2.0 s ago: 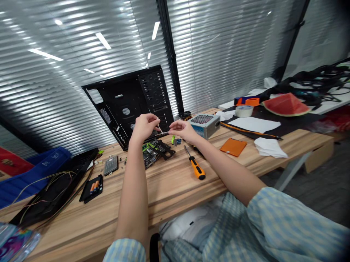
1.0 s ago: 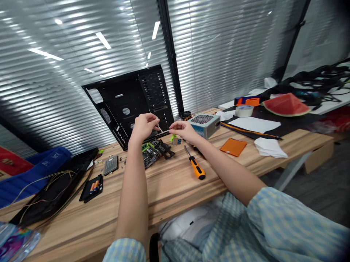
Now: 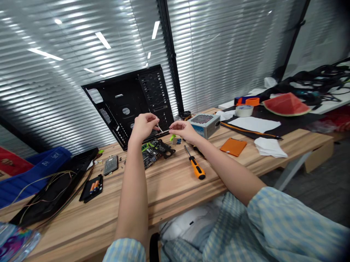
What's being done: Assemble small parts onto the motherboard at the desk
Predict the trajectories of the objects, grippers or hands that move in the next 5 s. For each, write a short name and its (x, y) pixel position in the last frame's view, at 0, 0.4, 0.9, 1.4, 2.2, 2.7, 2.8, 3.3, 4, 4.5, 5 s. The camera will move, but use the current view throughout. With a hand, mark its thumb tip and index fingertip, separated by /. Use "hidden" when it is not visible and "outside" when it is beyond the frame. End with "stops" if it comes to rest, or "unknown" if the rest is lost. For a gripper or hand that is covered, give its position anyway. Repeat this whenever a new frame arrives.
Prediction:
left hand: (160, 121)/(159, 123) (160, 121)/(159, 123) (160, 120)/(159, 123) (160, 121)/(159, 123) (162, 121)/(161, 124) (162, 121)/(161, 124) (162, 121)/(161, 124) (162, 121)/(161, 124) (162, 122)/(161, 124) (163, 131)/(164, 125) (162, 133)/(163, 129)
right hand: (169, 133)/(170, 129) (169, 133)/(170, 128) (169, 128)/(170, 126) (169, 127)/(169, 125) (163, 135)/(162, 134) (163, 136)/(163, 135) stops

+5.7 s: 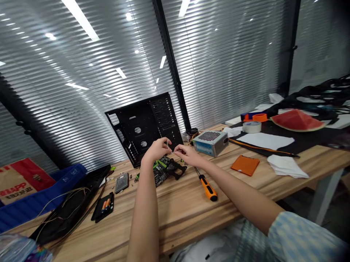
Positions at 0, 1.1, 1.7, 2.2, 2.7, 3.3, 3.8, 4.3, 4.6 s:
thin white wire with green tag: (173, 151) (176, 152) (176, 151) (176, 151) (176, 151) (179, 148) (180, 151) (182, 153) (178, 147)
black X-shaped cooler bracket: (177, 169) (177, 169) (177, 169) (177, 169) (177, 169) (176, 163) (171, 164) hidden hidden
left hand: (171, 152)/(171, 146) (174, 155)/(174, 149) (175, 154)/(174, 152) (175, 153)/(173, 153) (174, 152)/(173, 152) (175, 151)/(173, 142) (175, 153)/(177, 144) (176, 155)/(181, 148) (172, 150)/(174, 143)
right hand: (175, 153)/(175, 154) (177, 151)/(178, 153) (177, 151)/(178, 152) (178, 151)/(178, 152) (178, 150)/(178, 150) (180, 146)/(183, 147) (182, 149)/(184, 150) (184, 151)/(184, 153) (181, 146)/(182, 149)

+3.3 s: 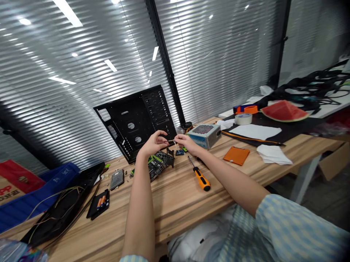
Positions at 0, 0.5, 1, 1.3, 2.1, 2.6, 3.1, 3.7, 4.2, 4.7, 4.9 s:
thin white wire with green tag: (173, 142) (174, 145) (176, 147) (172, 141) (173, 145) (172, 139) (174, 137) (175, 144) (178, 156) (175, 161) (174, 162)
black X-shaped cooler bracket: (170, 157) (165, 158) hidden hidden hidden hidden hidden (172, 165) (180, 182) stops
left hand: (169, 146)/(167, 136) (169, 147)/(171, 138) (170, 149)/(175, 142) (166, 145)/(168, 137) (163, 140)/(158, 127) (162, 141)/(158, 129) (166, 145)/(165, 136) (174, 142)/(174, 146) (176, 154)/(174, 157) (174, 156)/(175, 160) (173, 156)/(174, 163)
right hand: (174, 140)/(176, 141) (176, 143)/(178, 144) (178, 144)/(178, 147) (175, 140)/(177, 143) (171, 141)/(176, 146) (173, 137)/(175, 143) (174, 134)/(177, 139) (176, 142)/(176, 145) (173, 153)/(176, 155) (175, 158)/(175, 160) (174, 160)/(174, 161)

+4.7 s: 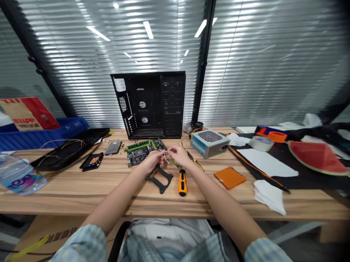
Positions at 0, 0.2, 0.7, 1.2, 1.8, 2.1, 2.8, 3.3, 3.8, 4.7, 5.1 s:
left hand: (167, 150)/(167, 154) (166, 150)/(165, 156) (167, 150)/(165, 161) (167, 151)/(166, 162) (164, 149)/(165, 155) (164, 148)/(165, 154) (160, 144)/(163, 151) (159, 147)/(160, 147) (163, 151)/(163, 153) stops
right hand: (168, 152)/(167, 153) (166, 154)/(166, 154) (167, 153)/(165, 155) (173, 149)/(172, 150) (173, 147)/(173, 150) (173, 148)/(174, 150) (176, 147)/(171, 145) (167, 150)/(168, 151) (166, 151)/(167, 150) (167, 148)/(168, 146) (167, 147)/(168, 148)

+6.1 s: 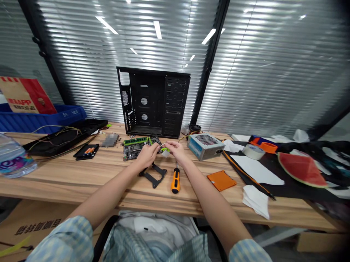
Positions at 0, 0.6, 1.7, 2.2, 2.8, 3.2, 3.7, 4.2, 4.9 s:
thin white wire with green tag: (164, 148) (165, 150) (165, 149) (164, 147) (164, 148) (161, 147) (163, 145) (167, 148) (163, 141)

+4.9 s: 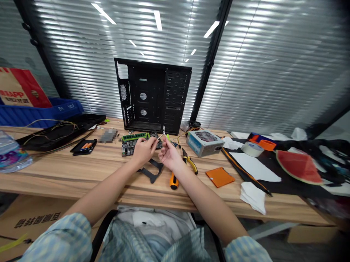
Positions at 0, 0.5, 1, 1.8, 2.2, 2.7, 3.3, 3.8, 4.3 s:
thin white wire with green tag: (162, 137) (165, 140) (169, 145) (168, 149) (163, 142) (164, 141) (165, 140) (165, 143) (167, 148)
left hand: (158, 142)/(157, 144) (159, 142)/(158, 143) (162, 146)/(162, 147) (163, 149)/(164, 150) (159, 141)/(159, 144) (158, 140)/(158, 145) (158, 140)/(158, 143) (157, 140)/(158, 141) (160, 144)/(162, 146)
right hand: (166, 137)/(163, 139) (170, 137)/(168, 138) (171, 135)/(170, 138) (171, 137)/(170, 140) (172, 136)/(172, 139) (172, 138)/(172, 141) (174, 133)/(174, 136) (170, 139)/(171, 142) (173, 134)/(174, 138)

